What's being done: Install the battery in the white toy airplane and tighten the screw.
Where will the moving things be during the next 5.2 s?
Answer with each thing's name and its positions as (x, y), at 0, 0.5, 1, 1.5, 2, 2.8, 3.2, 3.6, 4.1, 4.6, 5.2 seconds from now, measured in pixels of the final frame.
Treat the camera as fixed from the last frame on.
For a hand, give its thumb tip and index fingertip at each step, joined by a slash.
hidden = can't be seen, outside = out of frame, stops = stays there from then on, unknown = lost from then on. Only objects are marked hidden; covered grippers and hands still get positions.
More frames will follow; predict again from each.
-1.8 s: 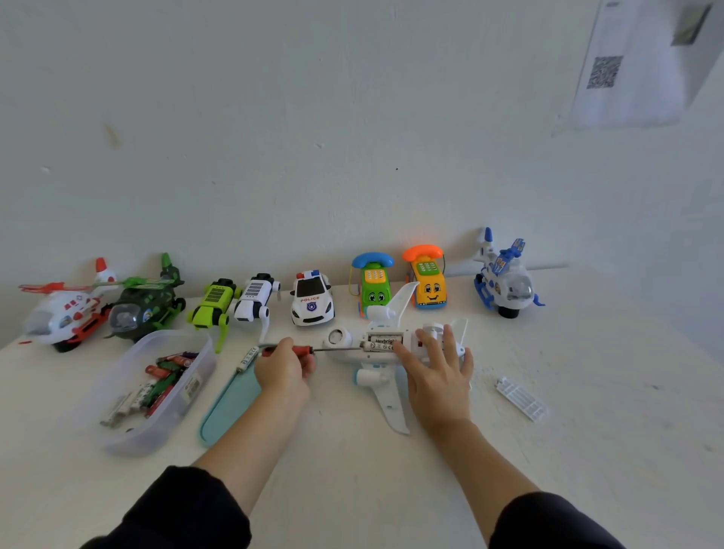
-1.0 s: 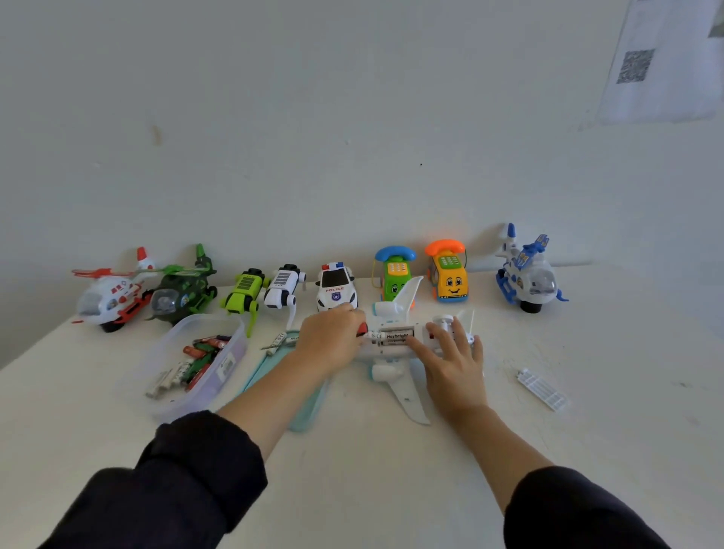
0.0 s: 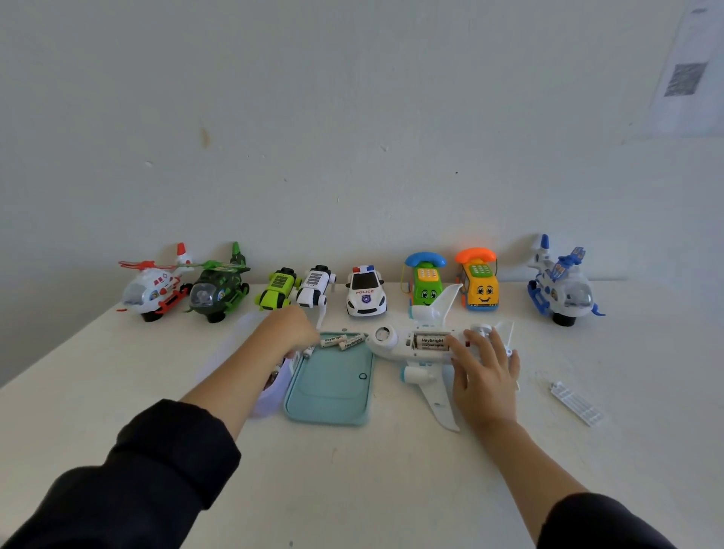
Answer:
white toy airplane: (433, 345) (433, 345) (438, 344) (436, 395) (435, 344) (445, 345) (447, 347) (433, 343) stops
red-handled screwdriver: (398, 310) (402, 297) (417, 309) (503, 326) (419, 296) (366, 328) (374, 324) (280, 318) (320, 272) (397, 312) (409, 305)
left hand: (306, 334)/(301, 337) (403, 276)/(398, 281) (415, 297)/(415, 298) (495, 328)/(490, 320) (418, 284)/(418, 284) (440, 328)/(436, 327) (442, 333)/(438, 324) (346, 296)/(342, 294) (312, 280)/(308, 290) (391, 292)/(393, 299) (413, 301)/(411, 304)
right hand: (462, 362)/(452, 337) (455, 367)/(464, 333) (459, 360)/(462, 336) (466, 359)/(469, 330) (463, 357)/(462, 338) stops

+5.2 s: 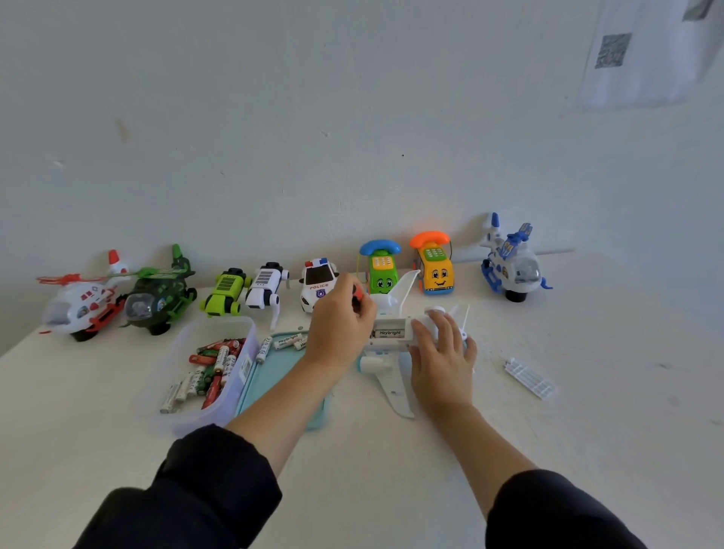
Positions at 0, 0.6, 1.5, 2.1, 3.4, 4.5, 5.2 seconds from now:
red-handled screwdriver: (358, 299) (329, 318) (302, 331) hidden hidden (237, 390) (237, 390)
white AA battery: (389, 333) (389, 331) (392, 329) (369, 325) hidden hidden hidden
white AA battery: (307, 340) (307, 340) (307, 340) (307, 340) (307, 340) (371, 308) (395, 323)
left hand: (362, 294)/(359, 297) (302, 314)/(309, 309) (378, 323)/(381, 318) (359, 320)/(357, 319) (236, 362)/(238, 352) (369, 296)/(377, 292) (386, 318)/(378, 316)

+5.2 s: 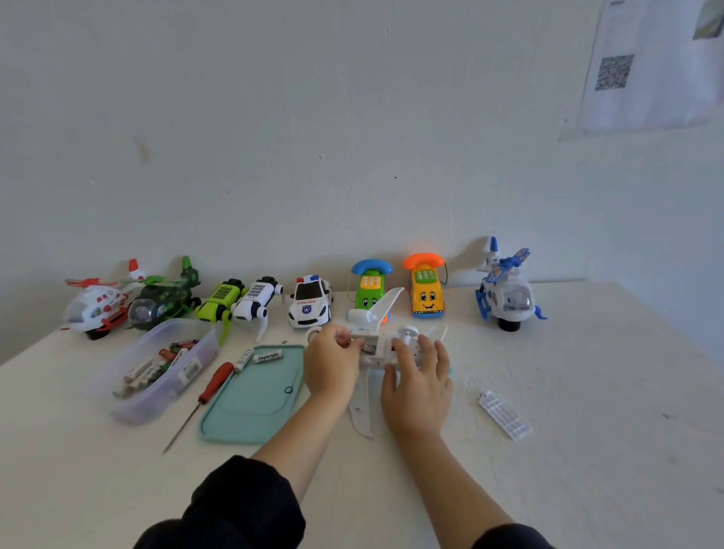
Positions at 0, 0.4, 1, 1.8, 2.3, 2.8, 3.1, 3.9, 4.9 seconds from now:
white AA battery: (268, 357) (268, 357) (288, 339) (320, 310) (350, 335) (363, 345) (363, 349) (363, 343) hidden
white AA battery: (243, 360) (243, 360) (243, 360) (243, 360) (243, 360) (243, 360) (243, 360) (248, 354) (357, 331)
left hand: (359, 337)/(351, 335) (351, 344)/(351, 342) (279, 329)/(284, 318) (325, 313)/(332, 301) (353, 336)/(358, 337) (356, 328)/(352, 335) (352, 337)/(349, 349) (231, 358)/(233, 360) (359, 336)/(364, 325)

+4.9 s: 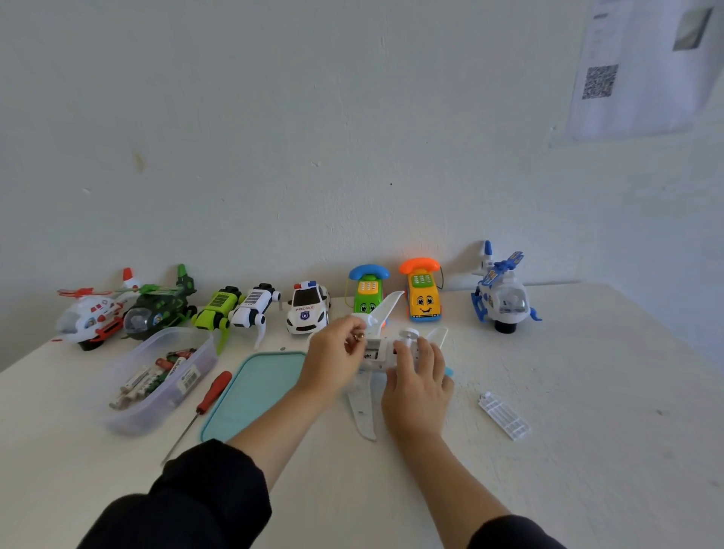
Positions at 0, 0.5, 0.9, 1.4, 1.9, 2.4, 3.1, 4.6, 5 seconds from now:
white battery cover: (502, 415) (502, 415) (502, 415) (502, 415) (475, 400) (447, 384) (348, 342) (359, 343) (361, 345)
white AA battery: (356, 336) (367, 347) (365, 353) (366, 348) hidden hidden hidden hidden hidden
left hand: (359, 341)/(363, 330) (378, 345)/(374, 346) (381, 347)/(371, 336) (376, 344)/(364, 342) (372, 331)/(372, 332) (380, 335)/(381, 332) (330, 336)/(332, 335) (341, 334)/(338, 339) (341, 335)/(339, 338)
right hand: (389, 385)/(397, 348) (387, 388)/(396, 348) (385, 388)/(396, 349) (385, 390)/(394, 349) (481, 401)/(482, 378) (450, 358)/(442, 342) (387, 390)/(388, 351) (389, 398)/(392, 352) (388, 400)/(391, 354)

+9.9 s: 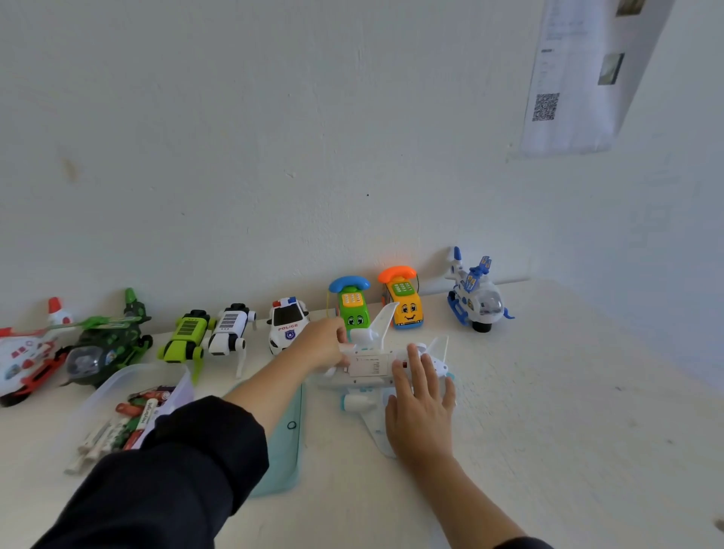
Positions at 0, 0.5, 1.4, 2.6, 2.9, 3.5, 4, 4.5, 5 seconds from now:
red-handled screwdriver: (210, 436) (210, 436) (279, 357) (308, 362) (311, 340) (329, 328) (325, 312) (321, 318) (326, 305)
left hand: (347, 360)/(345, 347) (272, 341)/(270, 345) (300, 321)/(295, 310) (321, 303)/(316, 321) (331, 296)/(316, 316) (334, 286)/(335, 281) (341, 282)/(329, 270) (335, 280)/(330, 263) (351, 281)/(346, 265)
right hand: (395, 403)/(396, 367) (388, 394)/(383, 362) (385, 403)/(380, 368) (373, 362)/(376, 363) (367, 353)/(376, 340) stops

